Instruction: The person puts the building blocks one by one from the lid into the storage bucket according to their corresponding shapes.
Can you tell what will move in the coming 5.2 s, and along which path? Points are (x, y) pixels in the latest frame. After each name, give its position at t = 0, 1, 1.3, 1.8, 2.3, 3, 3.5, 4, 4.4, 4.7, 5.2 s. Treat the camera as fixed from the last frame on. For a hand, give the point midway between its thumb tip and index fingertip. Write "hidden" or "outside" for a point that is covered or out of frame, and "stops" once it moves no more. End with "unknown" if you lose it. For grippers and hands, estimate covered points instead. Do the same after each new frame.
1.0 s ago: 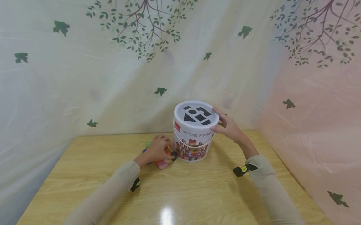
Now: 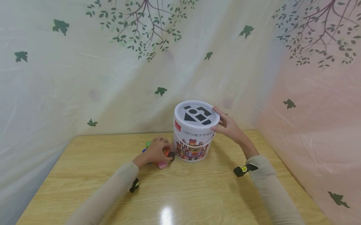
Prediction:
dark brown cylinder block: (171, 156) (166, 141) (164, 133) (162, 115) (175, 104) (187, 105) (191, 107) (192, 108) hidden hidden hidden
left hand: (173, 156) (166, 141) (164, 134) (162, 115) (175, 104) (187, 104) (191, 107) stops

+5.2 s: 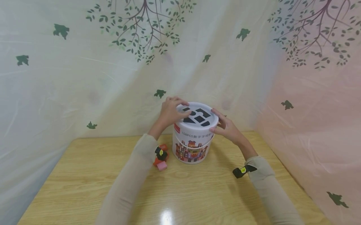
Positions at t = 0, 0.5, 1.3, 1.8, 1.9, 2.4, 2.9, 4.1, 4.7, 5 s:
orange square block with white marking: (164, 147) (164, 147) (164, 147) (164, 147) (164, 147) (164, 147) (163, 147) (159, 141) (157, 128) (161, 118)
left hand: (190, 109) (179, 112) (165, 129) (164, 141) (164, 143) (163, 147) (162, 149) (159, 143) (156, 129) (160, 120)

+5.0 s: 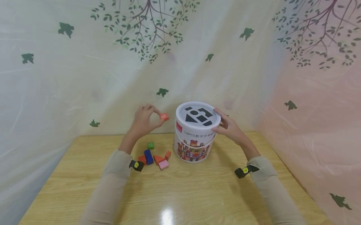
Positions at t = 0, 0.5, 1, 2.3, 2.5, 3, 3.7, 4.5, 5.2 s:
orange square block with white marking: (164, 117) (177, 106) (192, 109) (202, 116) hidden hidden hidden hidden hidden
left hand: (162, 119) (174, 108) (191, 110) (201, 116) (200, 116) (200, 115) (188, 111) (170, 122) (169, 148)

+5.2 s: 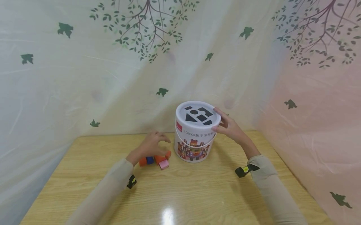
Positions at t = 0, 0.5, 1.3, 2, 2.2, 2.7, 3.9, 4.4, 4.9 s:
orange square block with white marking: (168, 154) (168, 154) (169, 152) (169, 151) (169, 150) (167, 145) (184, 115) (197, 113) (201, 114)
left hand: (169, 148) (170, 153) (171, 154) (171, 154) (171, 152) (170, 146) (185, 116) (198, 114) (202, 114)

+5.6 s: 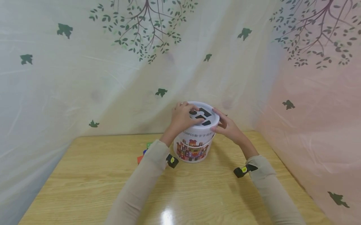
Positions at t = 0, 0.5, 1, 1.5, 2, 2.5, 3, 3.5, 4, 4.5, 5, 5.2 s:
green square block: (149, 145) (149, 145) (149, 145) (149, 145) (149, 145) (149, 145) (151, 144) (152, 145) (154, 146) (154, 142) (154, 135) (155, 131)
left hand: (201, 115) (198, 113) (180, 115) (163, 125) (156, 137) (155, 143) (154, 145) (154, 145) (156, 149) (156, 145) (156, 137) (155, 133)

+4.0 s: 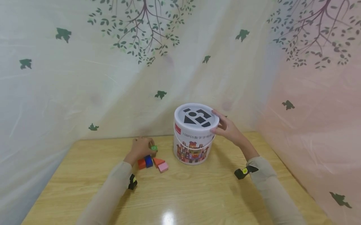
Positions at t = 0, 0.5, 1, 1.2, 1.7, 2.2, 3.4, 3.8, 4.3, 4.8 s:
green square block: (153, 148) (154, 144) (154, 137) (154, 134) (158, 120) (169, 113) (196, 112) (200, 115) (201, 116) hidden
left hand: (156, 151) (156, 147) (155, 139) (155, 135) (159, 121) (170, 113) (197, 113) (200, 114) stops

